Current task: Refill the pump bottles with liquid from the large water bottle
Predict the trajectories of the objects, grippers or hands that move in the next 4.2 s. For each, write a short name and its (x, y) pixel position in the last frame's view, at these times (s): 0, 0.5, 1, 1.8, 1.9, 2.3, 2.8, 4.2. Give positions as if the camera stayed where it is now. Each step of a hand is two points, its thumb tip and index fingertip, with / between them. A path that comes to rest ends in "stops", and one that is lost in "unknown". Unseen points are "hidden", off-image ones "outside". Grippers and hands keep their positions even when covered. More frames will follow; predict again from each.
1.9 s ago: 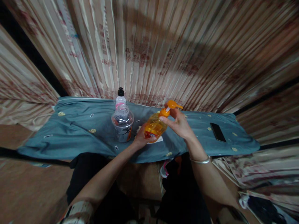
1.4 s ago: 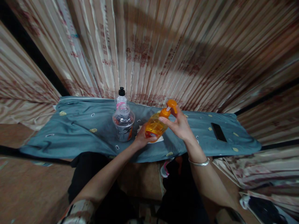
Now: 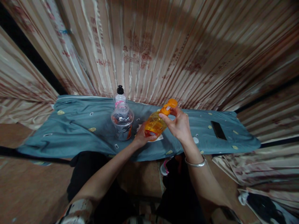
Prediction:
left hand: (157, 137)/(150, 123) (157, 137)/(151, 123) (160, 134)/(150, 113) (164, 122)/(162, 112) (163, 122)/(162, 113) (161, 120)/(161, 109) (162, 118)/(160, 110) (161, 119)/(160, 112)

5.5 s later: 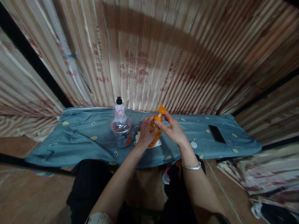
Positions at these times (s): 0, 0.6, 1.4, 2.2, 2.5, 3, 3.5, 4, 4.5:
orange soap bottle: (155, 132) (154, 133) (153, 133) (152, 132) (152, 132) (149, 132) stops
orange pump head: (161, 111) (161, 112) (160, 112) (158, 112) (161, 114) (155, 112) (156, 109) (157, 111) (156, 109)
white tissue: (156, 143) (156, 143) (156, 143) (156, 143) (156, 143) (151, 146) (161, 121) (158, 137) (159, 122)
left hand: (158, 125)/(157, 118) (158, 125)/(156, 118) (157, 124)/(156, 118) (154, 141)/(148, 124) (154, 142)/(150, 129) (152, 141)/(145, 129) (153, 138)/(146, 126) (153, 139)/(147, 127) (150, 141)/(143, 126)
right hand: (154, 120)/(156, 115) (154, 119)/(155, 116) (153, 118)/(156, 117) (147, 137)/(155, 126) (158, 134)/(154, 129) (153, 138)/(153, 137) (159, 126)/(159, 125) (159, 126)/(150, 126) (157, 125)/(155, 118)

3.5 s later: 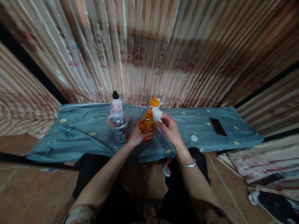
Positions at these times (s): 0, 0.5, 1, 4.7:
white tissue: (157, 114) (157, 131) (156, 116) hidden
right hand: (158, 120)/(158, 119) (158, 120)/(149, 121) (155, 120)/(154, 113) unknown

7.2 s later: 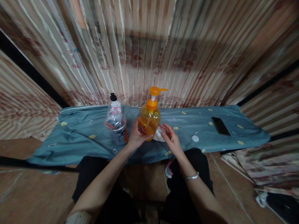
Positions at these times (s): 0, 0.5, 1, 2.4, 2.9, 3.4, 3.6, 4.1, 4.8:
orange soap bottle: (149, 120) (179, 114) (187, 111) (185, 113) stops
orange pump head: (155, 92) (193, 93) (200, 92) stops
white tissue: (159, 134) (159, 134) (159, 134) (156, 133) (150, 131) stops
small clear bottle with pink label: (115, 108) (115, 108) (115, 108) (115, 108) (115, 108) (127, 108) (142, 116) (150, 137) (157, 152)
black bottle cap: (113, 97) (113, 97) (113, 97) (113, 97) (113, 97) (129, 96) (150, 99) (158, 121) (163, 127)
left hand: (152, 135)/(142, 119) (178, 129)/(170, 114) (185, 129)/(179, 114) unknown
right hand: (159, 134)/(161, 124) (172, 123)/(177, 117) unknown

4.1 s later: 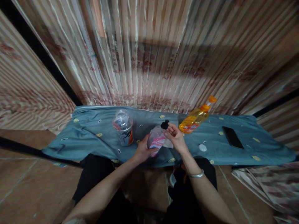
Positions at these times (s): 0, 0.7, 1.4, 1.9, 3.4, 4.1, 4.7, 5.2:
small clear bottle with pink label: (156, 141) (161, 156) (159, 158) (159, 157) (159, 157) (160, 156) (159, 148) (174, 133)
black bottle cap: (165, 125) (170, 132) (167, 133) (167, 133) (168, 134) (185, 136) (185, 140) (185, 140)
left hand: (159, 149)/(155, 137) (165, 164)/(160, 154) (164, 165)/(159, 155) (163, 164)/(158, 154) (162, 165)/(158, 155) (163, 167)/(159, 155) (162, 159)/(158, 143) (148, 153)/(144, 141)
right hand: (162, 133)/(164, 126) (170, 133)/(168, 133) (170, 134)/(163, 133) (170, 134)/(164, 133) (169, 134)/(165, 132) (179, 135)/(182, 135) (168, 155)/(169, 141) (166, 141)/(170, 138)

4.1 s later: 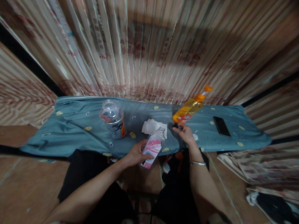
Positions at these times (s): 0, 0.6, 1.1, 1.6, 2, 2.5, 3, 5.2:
large clear water bottle: (114, 120) (114, 120) (114, 120) (116, 122) (119, 118) (125, 120) (127, 120) hidden
small clear bottle with pink label: (152, 149) (152, 140) (167, 125) (162, 123) (159, 122) (160, 120) (160, 120) (155, 119)
left hand: (156, 159)/(152, 147) (154, 151)/(151, 135) (141, 147)/(136, 134) (120, 137)/(105, 123) (126, 134)/(115, 124) (127, 139)/(120, 128) (123, 139)/(117, 126) unknown
right hand: (172, 127)/(175, 127) (160, 147)/(162, 133) (158, 133)/(163, 130) unknown

